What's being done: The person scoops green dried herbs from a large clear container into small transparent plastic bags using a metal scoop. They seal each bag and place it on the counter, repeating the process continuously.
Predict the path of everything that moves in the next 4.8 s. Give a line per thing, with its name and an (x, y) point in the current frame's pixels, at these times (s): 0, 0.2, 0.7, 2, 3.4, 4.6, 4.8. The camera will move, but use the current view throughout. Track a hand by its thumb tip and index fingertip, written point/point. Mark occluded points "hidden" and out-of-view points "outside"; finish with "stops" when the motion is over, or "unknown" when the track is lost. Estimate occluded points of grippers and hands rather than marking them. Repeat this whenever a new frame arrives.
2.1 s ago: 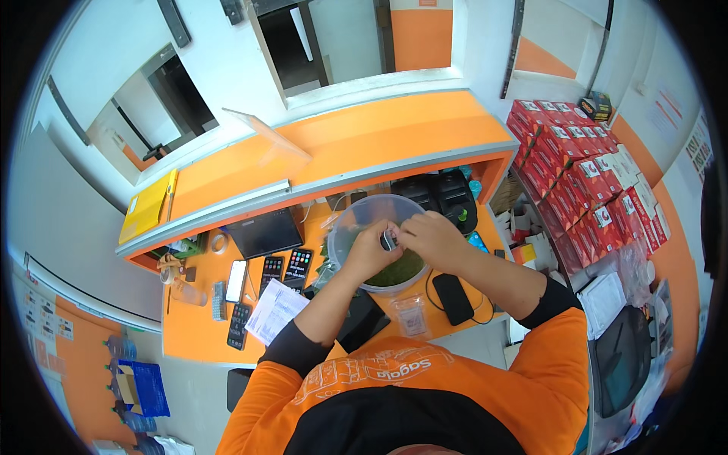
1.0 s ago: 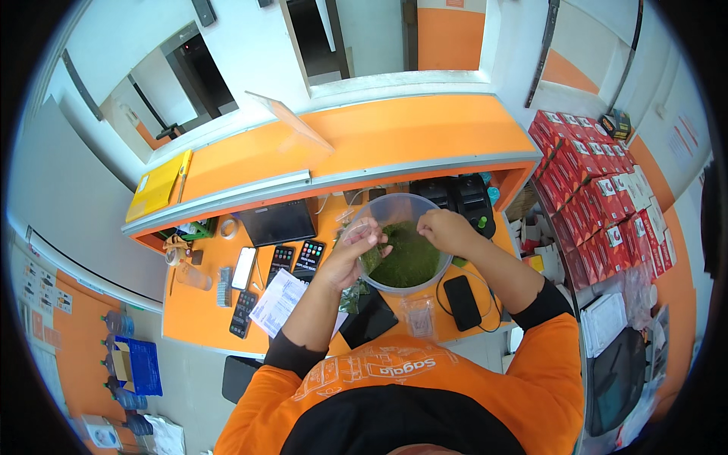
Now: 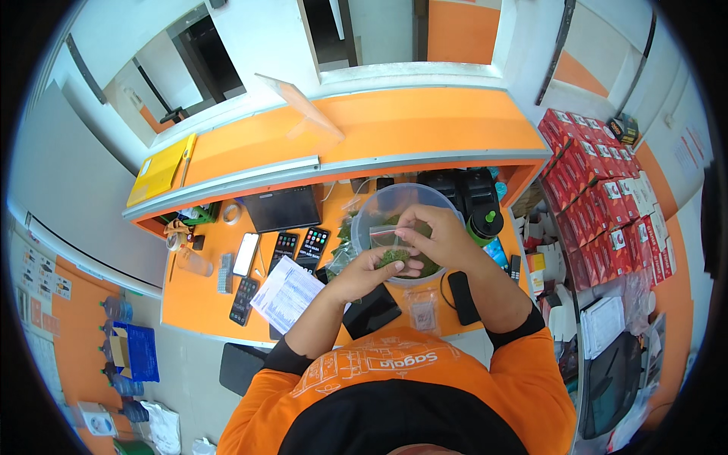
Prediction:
small clear zip bag: (390, 248) (390, 257) (385, 279) (239, 401) (238, 402) (357, 336) (348, 287)
left hand: (404, 267)/(413, 248) (399, 274)/(402, 248) (382, 280)/(379, 275) (238, 410)/(233, 411) (235, 415)/(230, 416) (341, 336)/(339, 336) (339, 288)/(338, 287)
right hand: (400, 234)/(403, 227) (399, 244)/(401, 237) (395, 274)/(396, 270) (240, 392)/(240, 390) (238, 389)/(239, 387) (400, 328)/(401, 326) (433, 319)/(433, 317)

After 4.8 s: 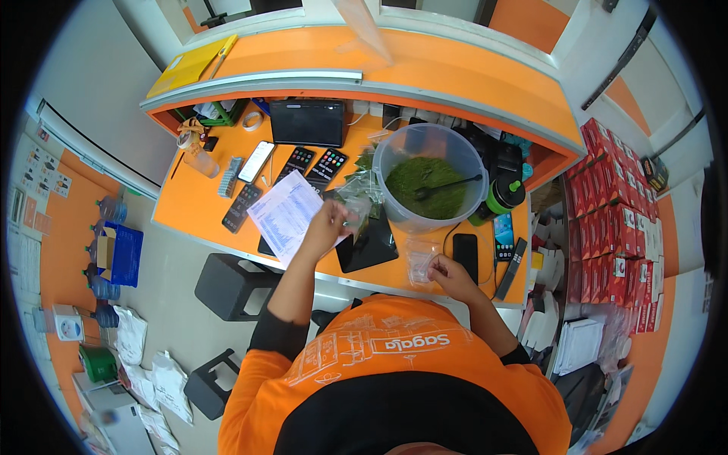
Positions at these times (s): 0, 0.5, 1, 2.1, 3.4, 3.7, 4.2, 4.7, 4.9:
black spoon: (444, 187) (444, 187) (444, 187) (444, 187) (444, 187) (444, 187) (428, 190) stops
small clear zip bag: hidden (414, 250) (404, 268) (406, 265) (409, 266) (406, 261) (366, 259) (374, 289) (364, 278)
left hand: (344, 212)/(343, 211) (358, 249)/(347, 239) (399, 270)/(393, 263) (404, 272)/(401, 266) (412, 277)/(406, 249) (411, 265)/(402, 243) (385, 263)/(380, 252) (387, 300)/(393, 283) (382, 280)/(381, 267)
right hand: (429, 272)/(429, 271) (420, 253)/(423, 242) (405, 264)/(406, 256) (403, 260)/(406, 262) (407, 259)/(416, 252) (403, 255)/(411, 247) (443, 190)/(442, 187) (416, 186)/(412, 186) (425, 199)/(420, 199)

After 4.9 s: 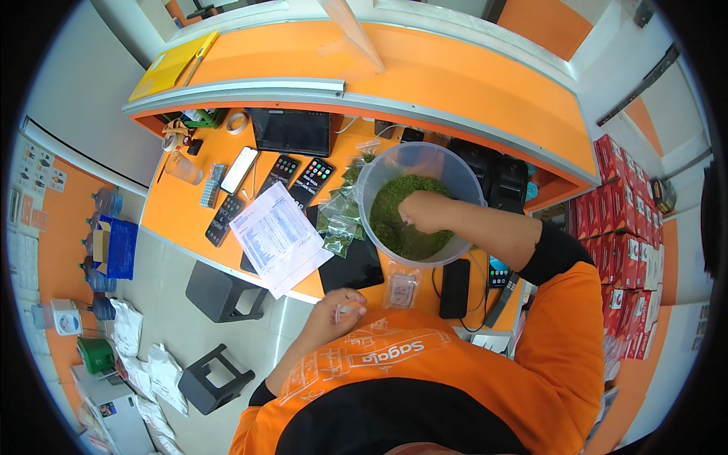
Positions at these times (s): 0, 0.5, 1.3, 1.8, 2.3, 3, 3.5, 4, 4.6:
black spoon: (421, 219) (422, 223) (433, 199) (459, 208) (443, 197) (417, 182) hidden hidden hidden
small clear zip bag: (344, 312) (359, 299) (362, 242) (434, 210) (433, 192) (387, 185) (350, 242) (387, 279) (406, 258)
left hand: (362, 314)/(362, 301) (372, 299)/(372, 289) (374, 243)/(366, 239) (433, 217)/(432, 197) (442, 214)/(437, 192) (398, 203)/(386, 182) (382, 258)/(379, 229) (398, 290)/(414, 252) (408, 293)/(400, 259)
right hand: (417, 222)/(411, 221) (425, 224)/(425, 227) (460, 205)/(455, 203) (477, 209)/(475, 205) (451, 213)/(442, 199) (434, 193)/(431, 183) (436, 198)/(429, 178) (402, 272)/(404, 259) (423, 252)/(419, 245)

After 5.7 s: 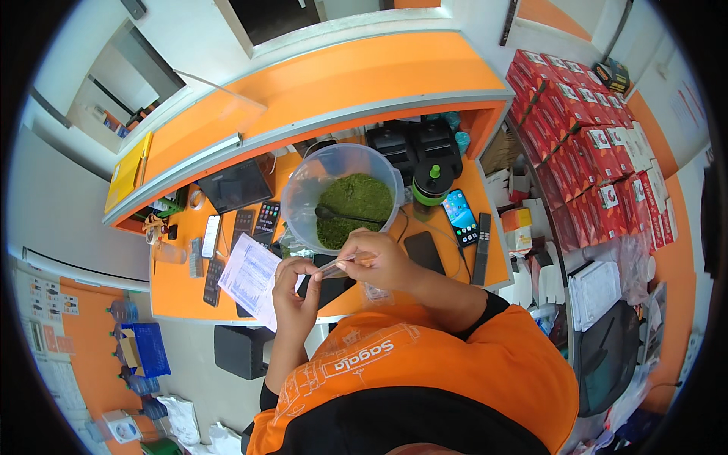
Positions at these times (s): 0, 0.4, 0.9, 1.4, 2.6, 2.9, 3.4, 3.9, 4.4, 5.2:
small clear zip bag: (332, 270) (344, 263) (332, 298) (295, 254) (303, 262) (303, 262) (303, 262) (303, 262) hidden hidden
bunch of small herb-filled bags: (289, 242) (289, 242) (289, 242) (289, 242) (289, 242) (289, 242) (289, 242) (289, 242) (289, 242) (301, 223)
left hand: (318, 274)/(314, 273) (329, 271)/(322, 267) (312, 292)/(313, 293) (286, 252)/(273, 248) (305, 342)/(295, 336) (327, 352)/(318, 349) (292, 338)/(284, 333) (271, 338)/(266, 333) (254, 363)/(247, 359) (264, 379)/(259, 377)
right hand: (342, 267)/(344, 261) (360, 256)/(362, 255) (414, 273)/(414, 275) (415, 270)/(442, 253) (381, 301)/(378, 280) (365, 253)/(352, 261) (395, 249)/(387, 240) (338, 280)/(348, 261) (301, 245)/(301, 193) (316, 213)/(315, 188)

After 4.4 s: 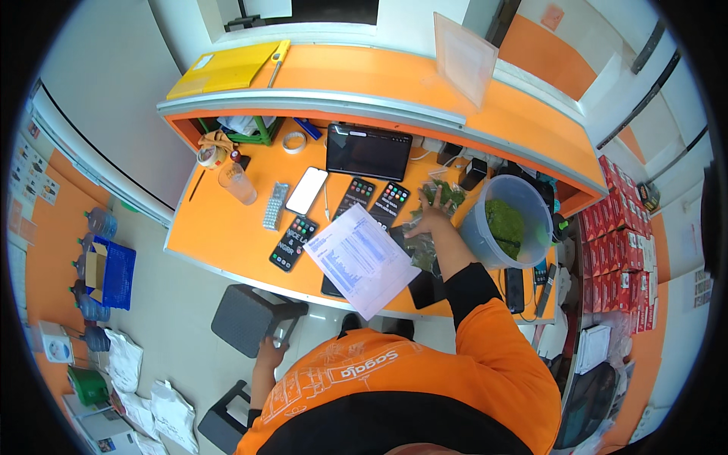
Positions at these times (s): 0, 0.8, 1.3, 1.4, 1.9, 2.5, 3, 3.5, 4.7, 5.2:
bunch of small herb-filled bags: (432, 222) (433, 220) (436, 226) (440, 230) (494, 232) (568, 372) (574, 348) (517, 330) (420, 429) (407, 322)
small handful of herb-filled bags: hidden hidden hidden hidden (426, 249) hidden hidden (450, 294) hidden hidden
left hand: (286, 346)/(274, 338) (281, 364)/(270, 360) (270, 336)/(260, 331) (275, 322)/(264, 317) (426, 261)/(426, 233) (440, 216)/(447, 198) (422, 200)/(421, 195) (445, 298)/(445, 290) (378, 453)/(374, 429) (425, 424)/(411, 425)
right hand: (407, 239)/(421, 191) (422, 214)/(428, 191) (433, 218)/(443, 204) (436, 225)/(447, 214) (494, 230)/(512, 219) (581, 366)/(587, 362) (582, 340)/(582, 336) (510, 323)/(495, 297) (403, 424)/(392, 430) (411, 307)/(398, 308)

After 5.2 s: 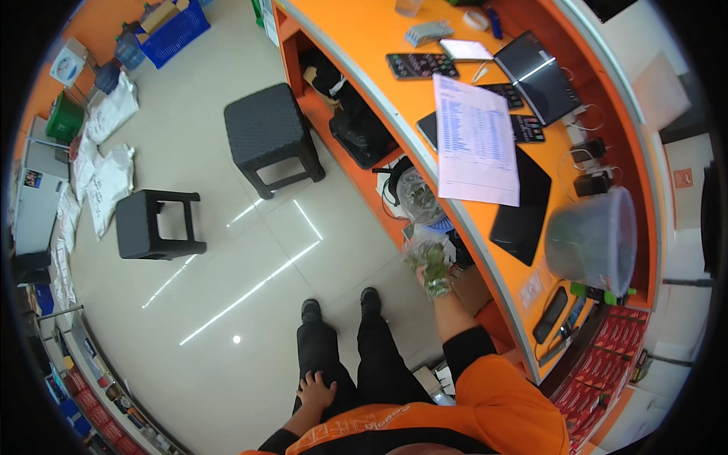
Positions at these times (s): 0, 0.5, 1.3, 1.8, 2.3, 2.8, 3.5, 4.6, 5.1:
bunch of small herb-filled bags: (430, 259) (435, 205) (428, 192) (433, 197) (430, 195) hidden hidden hidden hidden
left hand: (333, 383)/(318, 372) (329, 382)/(319, 372) (322, 389)/(314, 377) (320, 386)/(312, 375) (317, 383)/(309, 372) (305, 376)/(296, 361) (275, 327)/(273, 312) (287, 318)/(283, 296) (308, 390)/(311, 361)
right hand: (440, 251)/(429, 240) (438, 209)/(446, 198) (434, 194)/(437, 175) (443, 204)/(455, 186) (455, 219)/(468, 205) (376, 330)/(385, 316) (389, 391)/(395, 383) (364, 419)/(361, 417) (395, 427)/(396, 425)

